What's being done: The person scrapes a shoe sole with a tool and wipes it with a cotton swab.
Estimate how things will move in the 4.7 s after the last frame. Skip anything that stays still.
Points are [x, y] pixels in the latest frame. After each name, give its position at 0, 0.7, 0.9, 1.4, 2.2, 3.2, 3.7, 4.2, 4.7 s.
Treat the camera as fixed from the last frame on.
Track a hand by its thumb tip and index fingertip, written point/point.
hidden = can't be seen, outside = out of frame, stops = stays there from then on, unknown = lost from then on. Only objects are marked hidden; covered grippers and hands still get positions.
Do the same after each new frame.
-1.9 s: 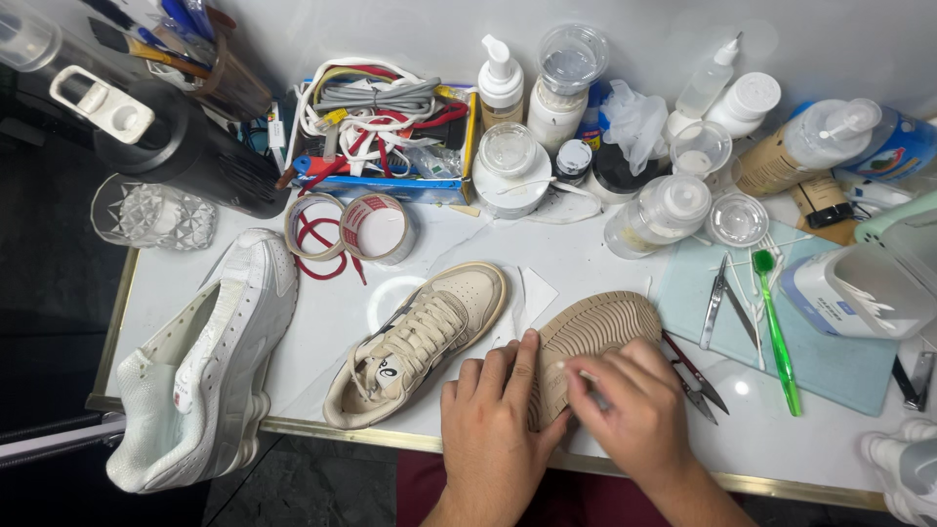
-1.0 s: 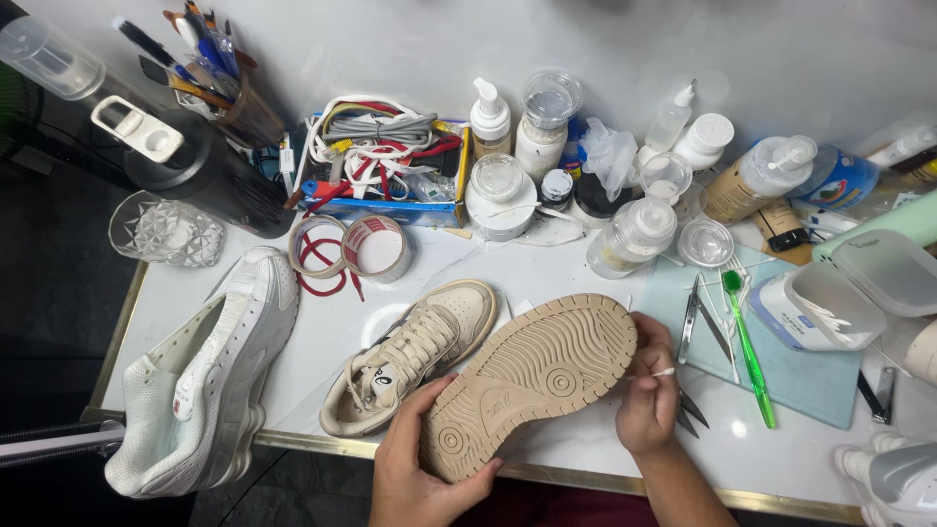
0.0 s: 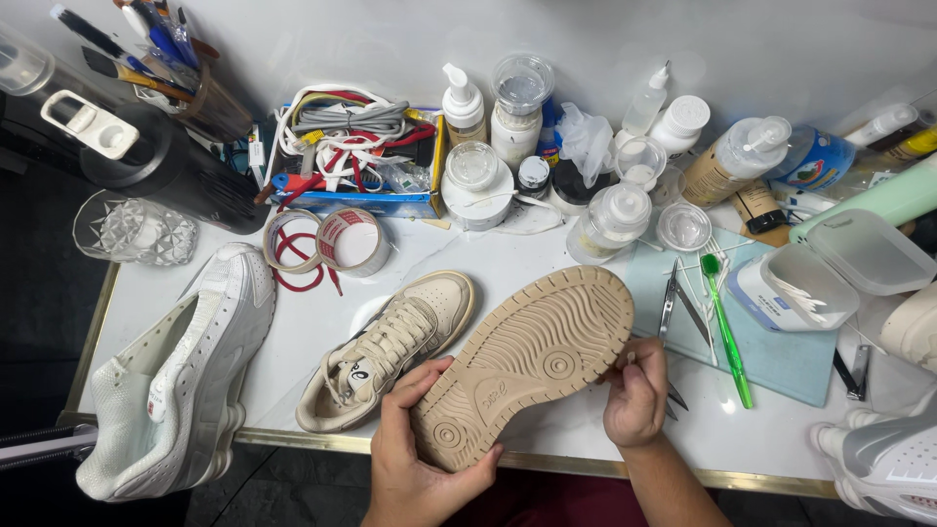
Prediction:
beige sneaker with paper tag: [524, 363] [504, 394] [496, 370] [497, 385] [532, 390] [533, 355] [477, 311] [454, 328] [454, 328]
beige sneaker with grey stripes: [388, 348] [388, 348] [388, 348] [388, 348] [457, 376] [461, 383] [518, 402] [539, 414] [549, 416]
white cotton swab: [625, 355] [608, 333] [601, 333] [654, 312] hidden hidden hidden hidden hidden
left hand: [500, 446]/[434, 375] [510, 489]/[481, 419] [482, 465]/[496, 411] [362, 403]/[317, 356] [449, 427]/[420, 400] [477, 414]/[414, 322] [542, 444]/[468, 338] [572, 474]/[472, 349] [575, 481]/[482, 368]
right hand: [631, 363]/[618, 344] [607, 344]/[605, 339] [601, 345]/[604, 339] [655, 328]/[658, 316] [545, 441]/[580, 353] [575, 370]/[569, 302] [566, 362]/[561, 320] [578, 423]/[597, 330] [555, 437]/[590, 311]

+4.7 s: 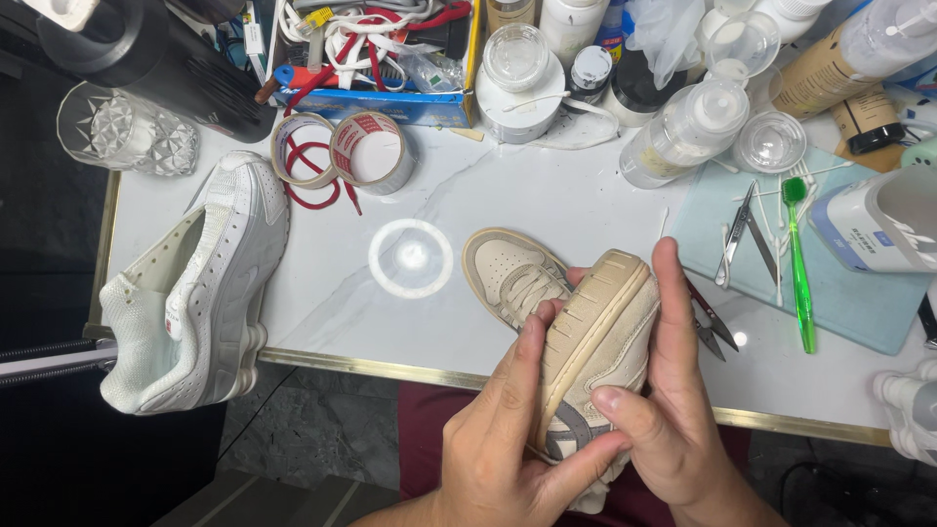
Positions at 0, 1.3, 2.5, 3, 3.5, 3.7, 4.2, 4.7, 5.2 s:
beige sneaker with paper tag: [520, 281] [520, 281] [520, 281] [520, 281] [520, 281] [520, 281] [521, 307] [577, 304] [562, 339]
beige sneaker with grey stripes: [597, 366] [542, 363] [538, 367] [538, 369] [468, 355] [457, 350] [445, 351] [460, 324] [446, 306]
left hand: [629, 441]/[529, 313] [553, 372]/[520, 259] [510, 346]/[522, 265] [517, 360]/[522, 259] [418, 307]/[444, 257] [405, 290]/[422, 238] [393, 260]/[421, 240] [422, 230]/[419, 220] [567, 376]/[541, 264]
right hand: [610, 393]/[659, 247] [577, 349]/[578, 268] [575, 342]/[580, 268] [575, 341]/[579, 266] [587, 358]/[586, 294] [599, 311]/[612, 262] [537, 372]/[547, 260] [614, 336]/[614, 258] [624, 430]/[631, 303]

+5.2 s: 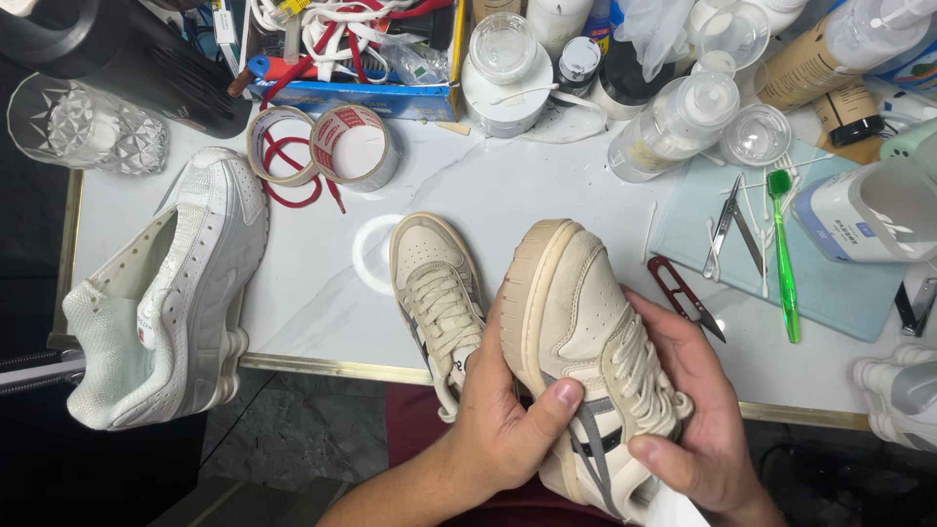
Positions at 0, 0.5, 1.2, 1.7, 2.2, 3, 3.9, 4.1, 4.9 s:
beige sneaker with paper tag: [593, 366] [612, 382] [594, 390] [592, 329] [584, 286] [744, 335] hidden hidden hidden
beige sneaker with grey stripes: [439, 310] [439, 310] [439, 310] [454, 335] [478, 296] [500, 258] [497, 244] [493, 241] hidden
left hand: [576, 385]/[541, 265] [585, 411]/[557, 287] [544, 382]/[551, 305] [458, 348]/[384, 284] [480, 324]/[423, 264] [491, 324]/[456, 253] [466, 307]/[451, 231] [465, 303]/[476, 233] unknown
right hand: [631, 435]/[632, 302] [643, 456]/[652, 317] [617, 495]/[636, 343] [606, 378]/[629, 277] [592, 347]/[609, 260] [698, 353]/[726, 251] unknown

